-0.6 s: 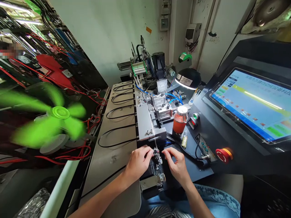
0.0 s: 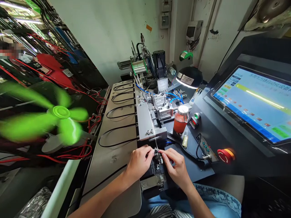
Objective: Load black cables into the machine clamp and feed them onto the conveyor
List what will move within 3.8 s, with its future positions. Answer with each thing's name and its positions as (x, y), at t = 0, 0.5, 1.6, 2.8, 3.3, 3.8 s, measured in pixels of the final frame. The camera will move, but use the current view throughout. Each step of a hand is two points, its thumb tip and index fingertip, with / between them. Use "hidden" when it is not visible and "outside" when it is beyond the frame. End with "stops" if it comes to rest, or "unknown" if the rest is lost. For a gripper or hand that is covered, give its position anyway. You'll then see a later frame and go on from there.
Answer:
black cable: (104, 181) (104, 178) (99, 174) hidden hidden (86, 159)
right hand: (164, 155)/(159, 154) (160, 147)/(161, 156) (164, 151)/(159, 152) (180, 164)/(174, 164) unknown

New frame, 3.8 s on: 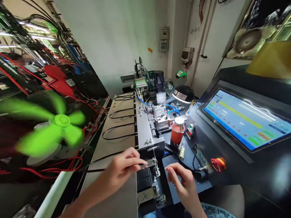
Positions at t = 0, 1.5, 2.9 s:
black cable: (90, 166) (100, 171) (95, 167)
left hand: (146, 164)/(151, 163) (150, 160)/(151, 169) (150, 165)/(156, 163)
right hand: (170, 169)/(166, 175) (168, 162)/(167, 171) (160, 157)/(161, 165)

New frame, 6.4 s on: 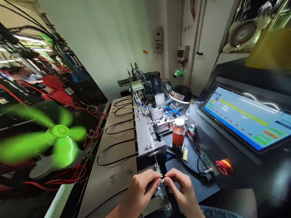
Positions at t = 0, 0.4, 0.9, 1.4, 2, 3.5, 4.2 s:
black cable: (105, 201) (98, 193) (102, 192) (101, 196) (100, 208) (102, 196) (101, 197)
left hand: (160, 180)/(164, 181) (157, 196)/(159, 204) (159, 190)/(161, 196) (158, 181)/(161, 185) (160, 180)/(159, 189) (152, 166)/(154, 173) (153, 166)/(154, 172)
right hand: (166, 177)/(164, 183) (162, 198)/(167, 203) (163, 191)/(167, 201) (163, 182)/(165, 188) (163, 180)/(165, 192) (164, 169)/(157, 164) (161, 160)/(164, 171)

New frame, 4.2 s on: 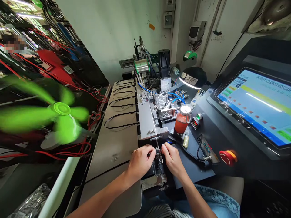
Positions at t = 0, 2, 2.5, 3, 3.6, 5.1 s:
black cable: (105, 173) (119, 149) (107, 151) (87, 155) (93, 155) (98, 161)
left hand: (154, 150)/(154, 156) (119, 149)/(117, 157) unknown

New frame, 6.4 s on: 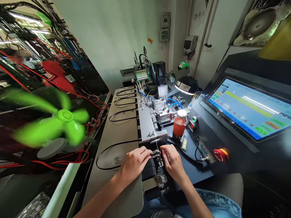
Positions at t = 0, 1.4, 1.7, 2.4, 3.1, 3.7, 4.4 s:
black cable: (97, 162) (104, 143) stops
black cable: hidden hidden (79, 153) (107, 163) (102, 184) (106, 177) (107, 175)
left hand: (150, 156)/(153, 155) (85, 166)/(81, 167) (88, 146)/(89, 149) (158, 165)/(158, 169) (157, 155)/(157, 162) (154, 152)/(154, 158) (153, 156)/(158, 153)

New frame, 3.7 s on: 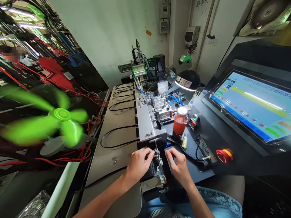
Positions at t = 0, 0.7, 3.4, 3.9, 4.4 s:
black cable: (102, 178) (104, 176) hidden (101, 169) (101, 167)
left hand: (153, 152)/(153, 158) (152, 155)/(157, 152) unknown
right hand: (167, 152)/(166, 159) (160, 149)/(162, 157) (170, 164)/(168, 168) (165, 162)/(164, 165) (163, 162)/(162, 167)

